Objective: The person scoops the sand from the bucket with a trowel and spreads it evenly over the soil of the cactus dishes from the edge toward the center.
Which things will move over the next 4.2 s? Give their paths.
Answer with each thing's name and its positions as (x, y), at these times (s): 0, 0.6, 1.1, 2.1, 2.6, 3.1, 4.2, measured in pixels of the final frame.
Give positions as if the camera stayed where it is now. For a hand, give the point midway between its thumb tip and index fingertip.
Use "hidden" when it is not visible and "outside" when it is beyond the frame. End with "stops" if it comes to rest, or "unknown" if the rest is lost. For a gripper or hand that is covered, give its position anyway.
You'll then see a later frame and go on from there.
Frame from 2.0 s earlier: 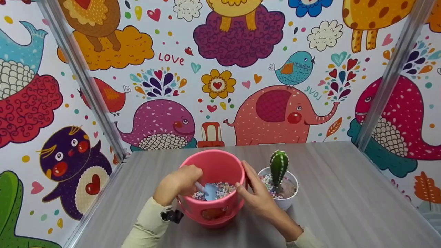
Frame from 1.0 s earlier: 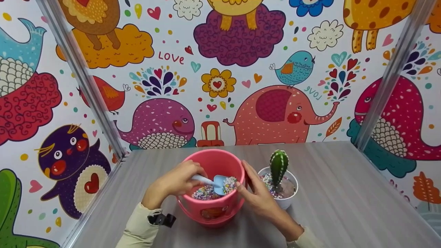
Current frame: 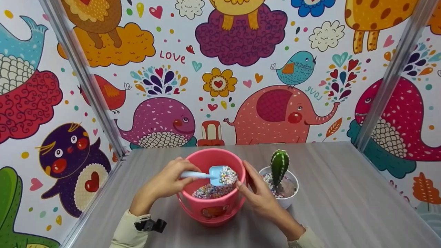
light blue plastic trowel: (213, 176) (212, 173) (214, 169) (231, 170) (239, 171) (248, 174) (251, 176)
left hand: (198, 181) (199, 178) (200, 175) (217, 175) (225, 175) (235, 178) (240, 179)
right hand: (240, 174) (240, 176) (243, 182) (283, 187) (289, 179) (285, 181) (281, 186)

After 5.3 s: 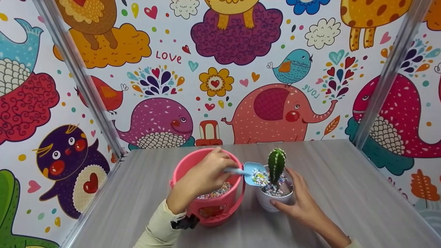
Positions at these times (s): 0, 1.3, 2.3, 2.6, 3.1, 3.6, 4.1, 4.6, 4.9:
light blue plastic trowel: (247, 174) (247, 169) (249, 168) (251, 168) (246, 162) (230, 160) (213, 164) (206, 172) (205, 175)
left hand: (237, 176) (239, 173) (239, 175) (242, 174) (235, 171) (218, 168) (199, 172) (194, 178) (193, 179)
right hand: (277, 187) (277, 188) (277, 188) (276, 188) (277, 188) (282, 183) (268, 189) (244, 183) (236, 178)

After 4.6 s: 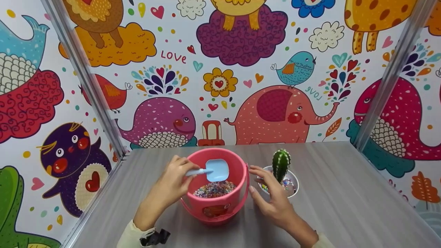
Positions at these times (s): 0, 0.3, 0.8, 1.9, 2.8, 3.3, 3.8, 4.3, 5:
light blue plastic trowel: (210, 171) (209, 174) (204, 177) (203, 185) (210, 188) (217, 184) (218, 182) (217, 178) (213, 174)
left hand: (198, 177) (197, 178) (194, 180) (195, 183) (201, 187) (209, 184) (209, 182) (206, 179) (201, 178)
right hand: (249, 182) (241, 178) (240, 172) stops

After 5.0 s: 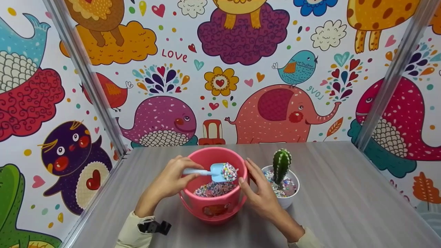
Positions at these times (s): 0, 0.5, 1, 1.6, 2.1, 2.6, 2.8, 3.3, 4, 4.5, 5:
light blue plastic trowel: (214, 173) (214, 169) (216, 168) (228, 167) (241, 170) (247, 172) (249, 172) (251, 172) stops
left hand: (201, 177) (202, 174) (203, 173) (214, 172) (228, 173) (236, 174) (239, 174) (242, 175) stops
right hand: (241, 173) (244, 178) (257, 187) (281, 189) (290, 181) (283, 185) stops

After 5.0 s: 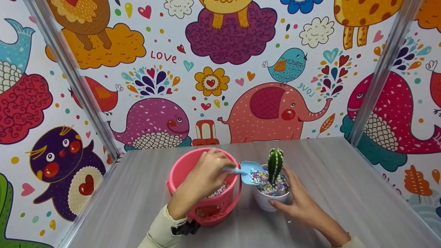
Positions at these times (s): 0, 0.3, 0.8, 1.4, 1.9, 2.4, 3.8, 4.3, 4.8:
light blue plastic trowel: (244, 172) (244, 171) (243, 172) (245, 172) (246, 172) (247, 173) (222, 167) (209, 167) (206, 169)
left hand: (236, 175) (235, 174) (236, 175) (237, 176) (240, 176) (241, 179) (210, 173) (196, 174) (194, 175)
right hand: (275, 186) (274, 187) (273, 187) (274, 185) (273, 187) (273, 188) (261, 196) (243, 187) (233, 176)

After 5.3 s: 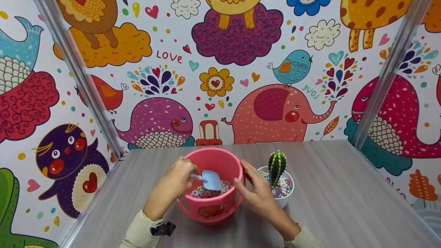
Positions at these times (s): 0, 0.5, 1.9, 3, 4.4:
light blue plastic trowel: (205, 179) (201, 186) (208, 186) (214, 184) (212, 177)

